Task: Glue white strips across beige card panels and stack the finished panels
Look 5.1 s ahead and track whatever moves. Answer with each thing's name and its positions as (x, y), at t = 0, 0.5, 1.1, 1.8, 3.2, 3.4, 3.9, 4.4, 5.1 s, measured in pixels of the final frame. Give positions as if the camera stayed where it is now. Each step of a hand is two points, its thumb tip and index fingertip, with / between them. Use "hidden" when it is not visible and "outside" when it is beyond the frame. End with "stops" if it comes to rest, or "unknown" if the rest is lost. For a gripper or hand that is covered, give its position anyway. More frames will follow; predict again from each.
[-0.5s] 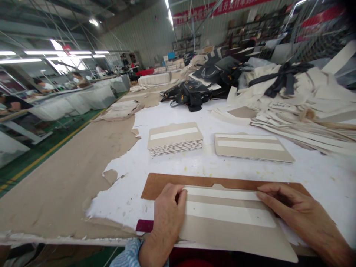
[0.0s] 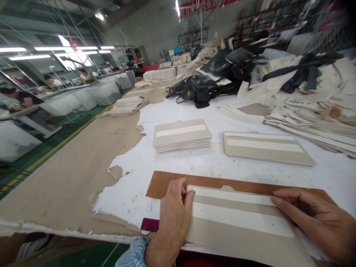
white strip: (231, 196) (233, 193) (231, 190) (230, 190) (227, 194) (231, 196) (238, 202) (267, 175) (264, 133)
beige card panel: (236, 224) (239, 220) (238, 217) (238, 218) (236, 221) (239, 224) (239, 228) (271, 200) (263, 143)
left hand: (186, 192)/(186, 182) (188, 191)/(192, 194) (190, 188)/(190, 193) (189, 189)/(188, 193) (221, 211)/(212, 197) (215, 210)/(208, 200) (190, 223)/(185, 199) unknown

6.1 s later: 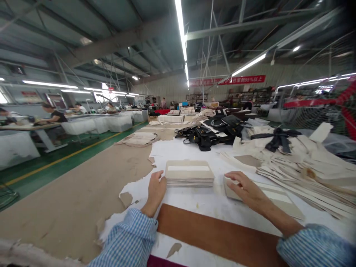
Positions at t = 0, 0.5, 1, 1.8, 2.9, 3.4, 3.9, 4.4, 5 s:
beige card panel: (189, 169) (188, 170) (189, 168) (243, 232) (238, 261) (236, 260) (234, 260) outside outside
glue bottle with green nozzle: outside outside outside outside outside outside (313, 238) (252, 232) (232, 222)
left hand: (165, 173)/(163, 171) (169, 177)/(168, 175) (167, 176)/(166, 174) (191, 240)/(193, 242) outside/(247, 263) unknown
right hand: (234, 184)/(229, 181) (209, 169)/(208, 172) unknown

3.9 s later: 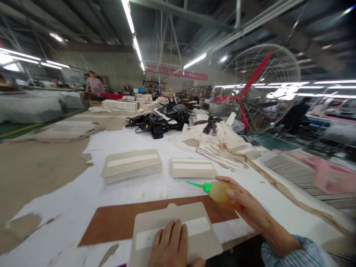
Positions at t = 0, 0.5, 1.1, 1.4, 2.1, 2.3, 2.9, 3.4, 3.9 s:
glue bottle with green nozzle: (219, 192) (183, 205) (170, 202) (166, 201) (157, 197) (160, 196) (172, 191) (187, 188) (204, 187)
left hand: (193, 248)/(186, 226) (209, 264)/(190, 233) (210, 264)/(191, 228) (209, 265)/(190, 230) (208, 263)/(189, 233) (207, 261)/(189, 233) (206, 261)/(190, 233) (205, 260)/(189, 231) (203, 258)/(188, 229)
right hand: (226, 187)/(218, 179) (176, 209)/(180, 196) (161, 207)/(167, 196) (159, 205)/(164, 197) (157, 200)/(157, 193) (159, 199)/(160, 192) (171, 194)/(173, 192) (184, 192)/(187, 190) (201, 188)/(205, 187)

